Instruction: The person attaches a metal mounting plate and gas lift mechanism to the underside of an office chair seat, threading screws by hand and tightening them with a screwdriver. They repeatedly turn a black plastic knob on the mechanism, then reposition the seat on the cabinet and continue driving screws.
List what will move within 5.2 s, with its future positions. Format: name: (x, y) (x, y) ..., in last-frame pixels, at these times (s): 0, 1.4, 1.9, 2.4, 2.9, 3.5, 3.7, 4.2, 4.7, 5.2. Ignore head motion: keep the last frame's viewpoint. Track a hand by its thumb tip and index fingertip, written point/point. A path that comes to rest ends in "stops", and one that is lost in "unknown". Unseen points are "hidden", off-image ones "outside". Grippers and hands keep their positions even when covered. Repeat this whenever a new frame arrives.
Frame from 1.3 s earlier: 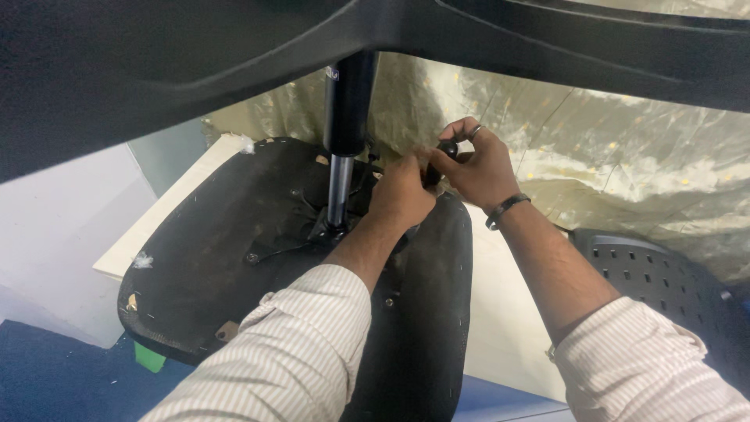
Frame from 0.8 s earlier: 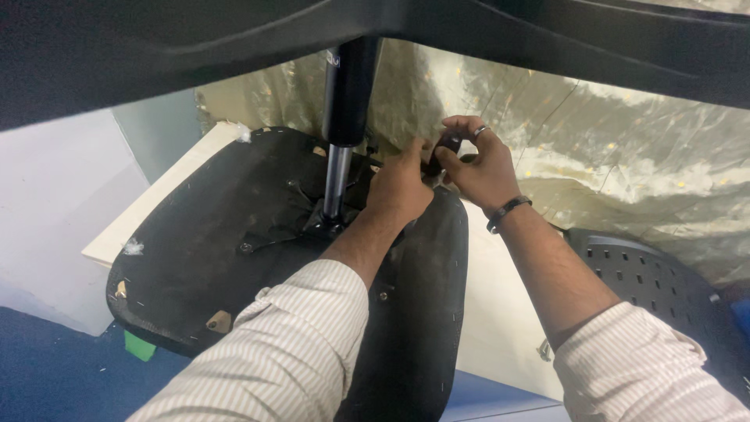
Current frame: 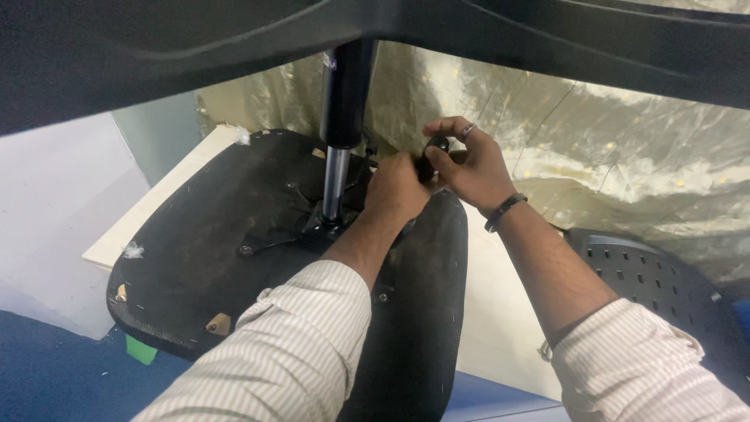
left hand: (444, 180)/(426, 169) (437, 171)/(419, 157) (438, 178)/(422, 162) (439, 177)/(427, 160) (439, 178)/(430, 166) (441, 172)/(426, 147) (437, 167)/(426, 131) (442, 170)/(429, 122) stops
right hand: (424, 153)/(429, 136) (420, 154)/(434, 137) (424, 150)/(437, 140) (428, 148)/(438, 133) (436, 152)/(436, 134) (431, 152)/(445, 137) (438, 150)/(444, 132) (441, 148)/(445, 132) (435, 154)/(448, 140) (433, 159)/(452, 141)

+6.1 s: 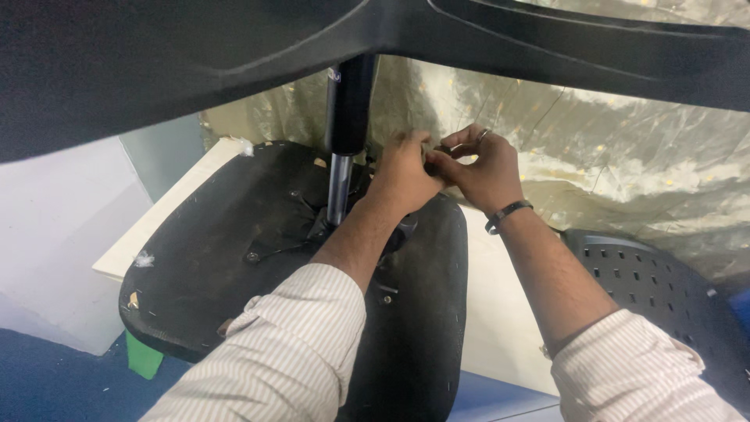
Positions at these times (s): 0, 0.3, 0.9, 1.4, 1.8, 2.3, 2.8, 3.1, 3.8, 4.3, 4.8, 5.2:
black-handled screwdriver: (434, 159) (427, 155) (439, 152) (441, 155) (443, 156) (444, 151) (444, 156) (435, 159) (438, 157) (457, 172) (556, 261) (630, 354)
small silver screw: hidden hidden hidden hidden hidden hidden hidden hidden hidden hidden (532, 205) (551, 322)
small silver screw: hidden hidden (542, 341) (542, 341) (542, 341) (542, 341) (542, 341) (542, 341) (542, 341) (542, 341) (542, 341) (527, 338)
left hand: (443, 174)/(428, 137) (434, 169)/(427, 129) (444, 170)/(439, 127) (445, 176)/(441, 131) (444, 173)/(437, 124) (440, 171)/(437, 126) (441, 175)/(435, 133) (442, 176)/(434, 143) (432, 177)/(431, 132) (437, 189)/(440, 132) (525, 210)/(537, 204) (548, 327)/(555, 322)
right hand: (436, 157)/(451, 148) (438, 164)/(445, 135) (447, 158)/(451, 134) (448, 164)/(456, 142) (443, 161)/(453, 141) (441, 158)/(448, 134) (438, 162)/(453, 148) (437, 159)/(446, 143) (429, 163)/(458, 152) (459, 154)/(469, 155) (611, 195)/(583, 215) (683, 280)/(654, 300)

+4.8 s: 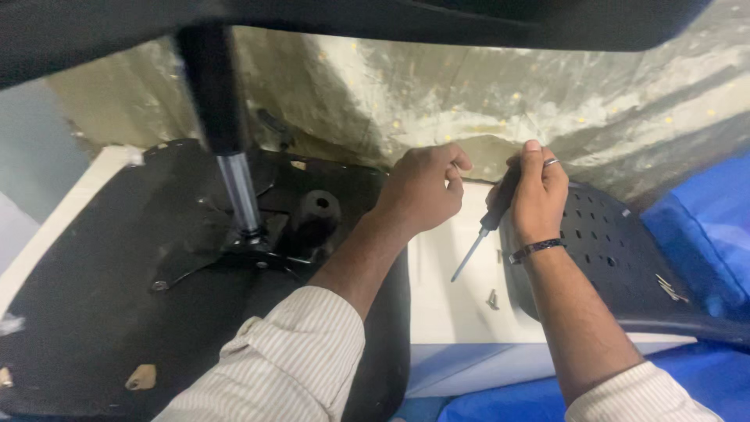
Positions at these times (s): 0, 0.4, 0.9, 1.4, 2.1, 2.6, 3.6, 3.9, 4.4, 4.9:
black-handled screwdriver: (492, 218) (569, 295) (605, 337) (574, 326) (463, 340) (360, 396) outside outside (179, 367) (94, 306)
small silver screw: (457, 168) (494, 276) hidden hidden hidden hidden (452, 274) stops
small silver screw: (492, 300) (478, 297) (464, 294) (452, 292) (377, 296) (275, 313) (16, 359) (6, 317) (74, 289) (88, 298)
left hand: (453, 173)/(464, 164) (496, 281)/(502, 274) (481, 301)/(482, 300) (449, 292)/(443, 288) (368, 288)/(372, 273) (144, 345)/(145, 343) (58, 345)/(51, 315) (48, 302)/(47, 288) (114, 285)/(120, 268) (119, 296)/(137, 287)
right hand: (533, 141)/(511, 166) (608, 215)/(585, 238) (634, 256)/(611, 279) (597, 245)/(576, 271) (468, 260)/(460, 276) (380, 302)/(369, 316) (320, 336)/(313, 342) (289, 328)/(290, 318) (179, 301)/(216, 269) (97, 248)/(133, 221)

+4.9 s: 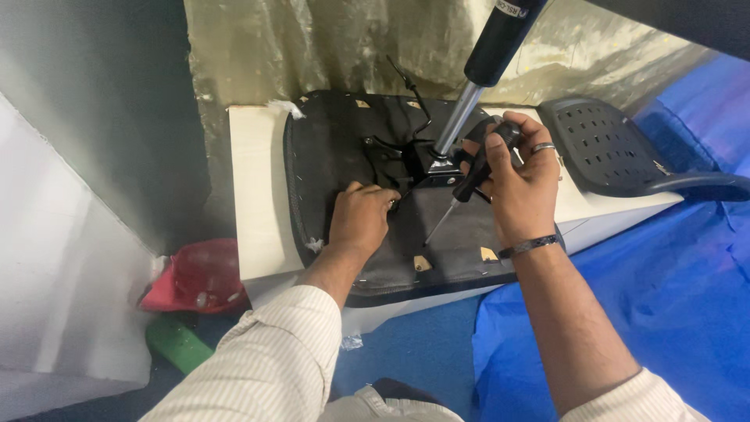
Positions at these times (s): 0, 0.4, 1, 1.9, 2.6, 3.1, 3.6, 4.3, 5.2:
black-handled screwdriver: (466, 186) (452, 152) (439, 152) (440, 149) (424, 143) (414, 142) (408, 132) (413, 135) (412, 139)
small silver screw: (393, 202) (394, 206) (390, 205) (389, 205) (379, 209) stops
left hand: (384, 206)/(397, 197) (399, 212)/(397, 192) (394, 209)/(391, 202) (390, 208)/(389, 201) (437, 155)/(424, 142) (432, 154)/(430, 132) (422, 154)/(417, 125) (422, 151)/(419, 105) (417, 156)/(415, 110)
right hand: (493, 140)/(504, 121) (478, 122)/(491, 98) (461, 118)/(477, 93) (464, 124)/(469, 92) (416, 120)/(444, 113) (427, 115)/(440, 101) (419, 124)/(426, 101) (415, 126)/(424, 96) (413, 117)/(442, 103)

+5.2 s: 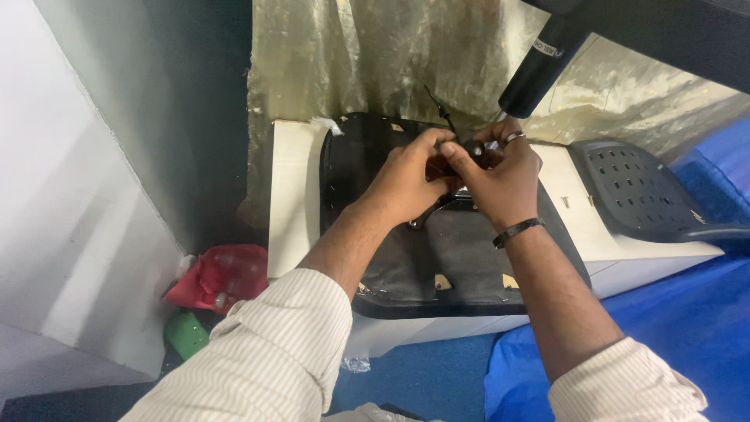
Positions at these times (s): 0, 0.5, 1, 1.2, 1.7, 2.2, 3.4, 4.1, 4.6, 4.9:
left hand: (450, 181)/(452, 139) (451, 188)/(447, 163) (455, 191)/(446, 142) (440, 174)/(441, 147) (443, 175)/(449, 142) (443, 177)/(446, 151) (455, 196)/(451, 162) (457, 187)/(451, 160) (458, 187)/(457, 164) (464, 193)/(452, 170)
right hand: (451, 145)/(479, 136) (438, 159)/(479, 148) (433, 165)/(470, 148) (450, 161)/(459, 129) (448, 158)/(464, 133) (445, 159)/(470, 131) (464, 166)/(477, 136) (460, 170)/(484, 130) (464, 162)/(483, 141) (461, 160)/(488, 149)

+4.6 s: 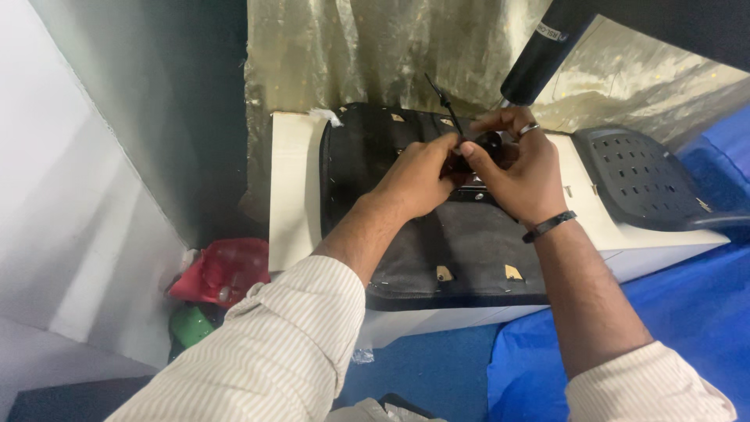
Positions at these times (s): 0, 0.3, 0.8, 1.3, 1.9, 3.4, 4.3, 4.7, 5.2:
left hand: (462, 176)/(461, 151) (468, 181)/(456, 158) (462, 183)/(453, 160) (462, 184)/(449, 162) (465, 180)/(451, 153) (460, 182)/(456, 168) (460, 196)/(454, 169) (455, 183)/(448, 163) (460, 181)/(459, 165)
right hand: (468, 149)/(488, 127) (465, 148)/(493, 135) (464, 150)/(481, 124) (456, 149)/(488, 134) (457, 142)/(499, 133) (456, 151)/(480, 133) (449, 155)/(486, 151) (459, 147)/(477, 128) (471, 151)/(481, 126)

